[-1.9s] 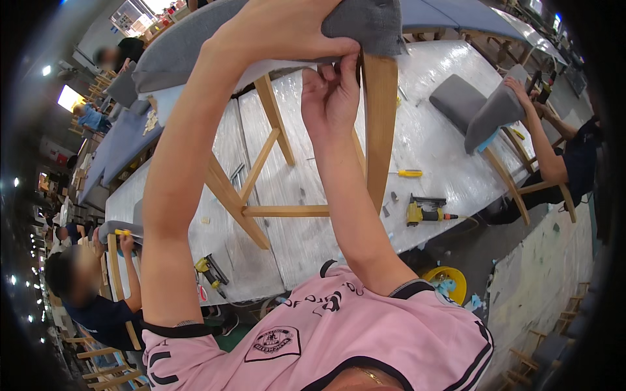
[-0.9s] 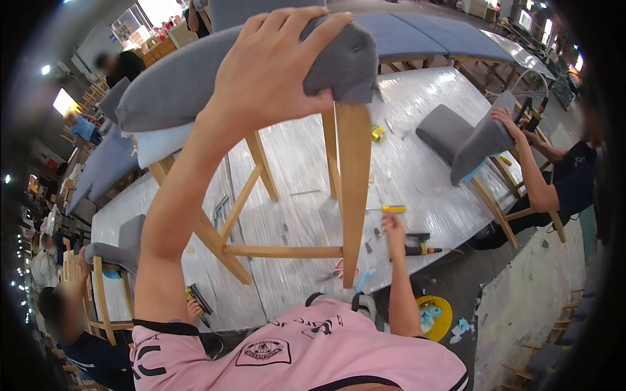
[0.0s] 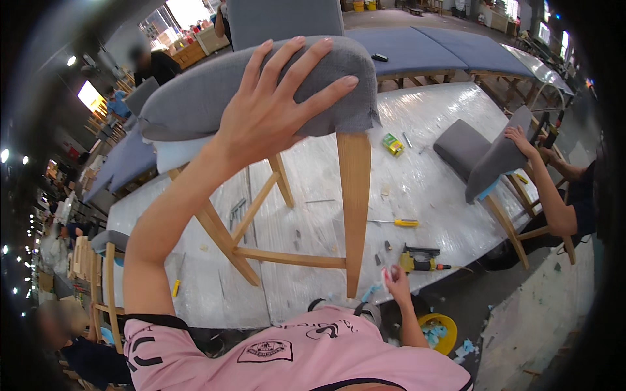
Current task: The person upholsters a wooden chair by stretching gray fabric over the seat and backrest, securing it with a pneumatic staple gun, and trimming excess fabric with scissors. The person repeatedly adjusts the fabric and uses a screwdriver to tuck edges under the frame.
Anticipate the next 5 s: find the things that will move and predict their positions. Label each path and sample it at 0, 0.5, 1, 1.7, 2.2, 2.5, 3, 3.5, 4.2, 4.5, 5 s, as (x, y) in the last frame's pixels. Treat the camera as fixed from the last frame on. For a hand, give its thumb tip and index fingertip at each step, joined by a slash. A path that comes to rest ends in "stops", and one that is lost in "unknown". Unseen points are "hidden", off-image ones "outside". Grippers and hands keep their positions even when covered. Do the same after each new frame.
wooden chair with gray fabric seat: (269, 112) (260, 144) (256, 142) (260, 135) (261, 123) (256, 116) (272, 112) (262, 127) (258, 127) (247, 120) (238, 132)
red and white handled scissors: (386, 280) (347, 243) (330, 230) (401, 229) (375, 255) (373, 262) stops
yellow and black pneumatic staple gun: (421, 259) (421, 259) (421, 259) (421, 259) (421, 259) (421, 259) (421, 259) (416, 261) (435, 234) (440, 238) (343, 224)
left hand: (303, 123)/(347, 84) (311, 136)/(321, 134) (316, 143)/(326, 132) (319, 125)/(334, 48) (327, 99)/(350, 33) (338, 51)/outside (336, 104)/(334, 29) (319, 119)/(346, 42) (325, 110)/(349, 40) (333, 102)/(344, 32) (319, 95)/(349, 48)
right hand: (384, 277)/(391, 266) (342, 240)/(357, 210) (329, 219)/(342, 198) (394, 226)/(396, 225) (364, 255)/(370, 250) (369, 206)/(370, 183) (368, 202)/(359, 187) (418, 260)/(415, 266) (435, 239)/(430, 231) (407, 235)/(441, 234) (326, 205)/(329, 204)

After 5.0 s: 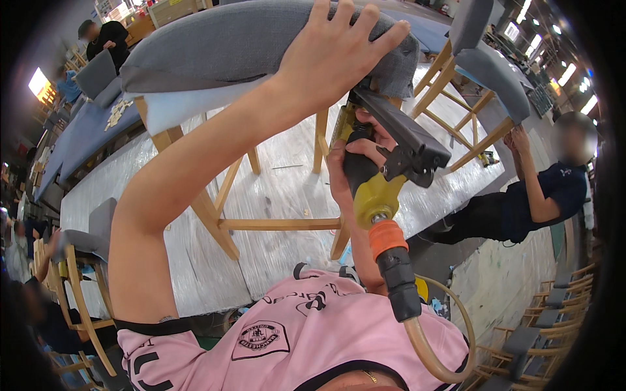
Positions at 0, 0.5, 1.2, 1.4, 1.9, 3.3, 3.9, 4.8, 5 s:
wooden chair with gray fabric seat: (269, 68) (271, 78) (274, 78) (275, 74) (317, 56) (380, 48) (375, 52) (374, 59) (382, 58)
yellow and black pneumatic staple gun: (377, 161) (372, 172) (377, 169) (393, 161) (403, 216) (398, 218) stops
long yellow-handled screwdriver: (377, 181) (377, 181) (377, 181) (377, 181) (377, 181) (353, 194) (374, 185) (377, 159) (376, 159)
left hand: (363, 47)/(403, 18) (346, 54)/(409, 36) (345, 56)/(406, 38) (347, 54)/(403, 29) (404, 53)/(379, 8) (366, 60)/(380, 12) (372, 44)/(367, 8) (365, 71)/outside (374, 75)/(380, 7)
right hand: (347, 149)/(359, 145) (331, 160)/(345, 162) (333, 162)/(350, 163) (340, 153)/(359, 154) (395, 212)/(396, 210) (363, 194)/(363, 181) (382, 194)/(376, 195) (412, 162)/(391, 159) (411, 161)/(390, 160)

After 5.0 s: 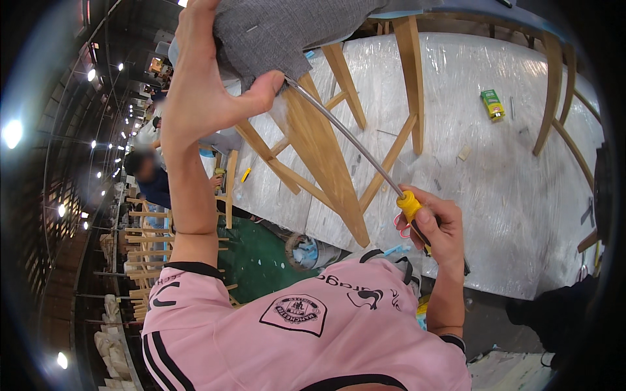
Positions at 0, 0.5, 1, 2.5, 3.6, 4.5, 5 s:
wooden chair with gray fabric seat: (298, 44) (295, 43) (296, 49) (283, 50) (236, 49) (233, 64) (227, 82)
long yellow-handled screwdriver: (387, 178) (359, 175) (389, 180) (381, 176) (437, 255) (338, 243) (350, 223)
left hand: (279, 80)/outside (269, 90)/(253, 3) (291, 74)/outside (270, 93)/(247, 12) (287, 17)/outside (270, 59)/outside (267, 85)/outside
right hand: (417, 211)/(399, 190) (374, 211)/(374, 185) (401, 217)/(400, 193) (398, 213)/(399, 185) (397, 283)/(437, 271) (325, 280)/(346, 272) (342, 250)/(363, 243)

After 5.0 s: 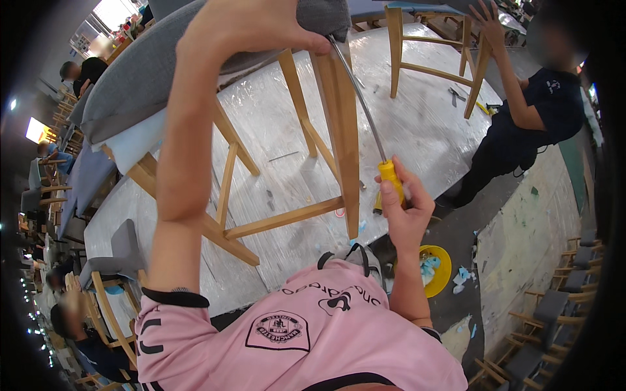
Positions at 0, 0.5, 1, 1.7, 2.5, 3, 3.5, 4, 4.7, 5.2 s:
wooden chair with gray fabric seat: (230, 64) (221, 60) (206, 64) (225, 56) (214, 62) (219, 55) (211, 58) (226, 52) (238, 42) (246, 38)
long yellow-handled screwdriver: (379, 147) (408, 149) (389, 143) (412, 149) (373, 135) (396, 136) (370, 116) (397, 140) (398, 134) (369, 111)
left hand: (325, 37)/outside (315, 23)/outside (295, 24)/outside (312, 18)/outside (327, 1)/outside outside outside (327, 30)/outside (339, 1)/outside (338, 15)/(338, 2)
right hand: (383, 181)/(393, 157) (415, 191)/(424, 164) (393, 182)/(403, 158) (416, 186)/(427, 159) (371, 167)/(381, 147) (398, 167)/(407, 146) (370, 146)/(378, 127) (393, 173)/(402, 154) (406, 165)/(414, 143) (368, 134)/(378, 115)

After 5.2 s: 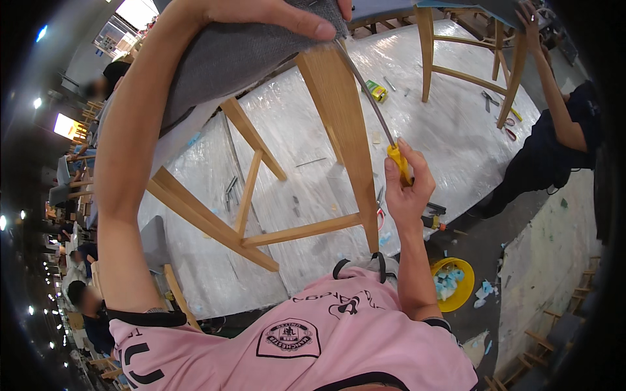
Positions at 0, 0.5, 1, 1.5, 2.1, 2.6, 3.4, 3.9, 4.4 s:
wooden chair with gray fabric seat: (235, 73) (230, 76) (235, 81) (235, 77) (240, 83) (259, 71) (298, 56) (309, 42) (322, 51)
long yellow-handled screwdriver: (388, 135) (417, 145) (415, 118) (407, 125) (409, 119) (428, 130) (376, 129) (352, 142) (361, 146)
left hand: (336, 34)/(340, 14) (353, 30)/(338, 15) (332, 59)/(343, 31) (359, 27)/(350, 30) (336, 58)/(334, 39) (378, 33)/(367, 31) (321, 60)/(337, 39) (330, 57)/(350, 45) (303, 57)/(330, 30)
right hand: (387, 160)/(398, 141) (429, 176)/(435, 153) (432, 140)/(432, 123) (425, 142)/(427, 144) (420, 136)/(427, 148) (434, 150)/(434, 164) (398, 138)/(397, 162) (371, 155)/(372, 180) (378, 156)/(384, 172)

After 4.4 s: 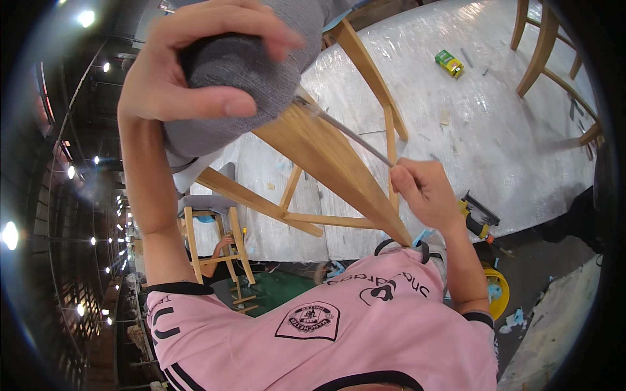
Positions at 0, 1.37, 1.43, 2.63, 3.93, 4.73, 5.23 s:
wooden chair with gray fabric seat: (254, 93) (265, 88) (263, 91) (221, 121) (229, 83) (261, 60) (269, 57)
long yellow-handled screwdriver: (377, 153) (354, 176) (355, 176) (369, 160) (439, 21) (458, 45) (486, 52)
left hand: (227, 114)/(269, 54) (239, 144)/(272, 107) (245, 144)/(283, 109) (264, 94)/(288, 96) outside (200, 3)/outside (147, 47)/(174, 35)
right hand: (391, 170)/(402, 186) (374, 201)/(383, 213) (371, 194)/(381, 205) (375, 181)/(390, 199) (462, 13)/outside (403, 54)/(413, 32) (456, 43)/(455, 23)

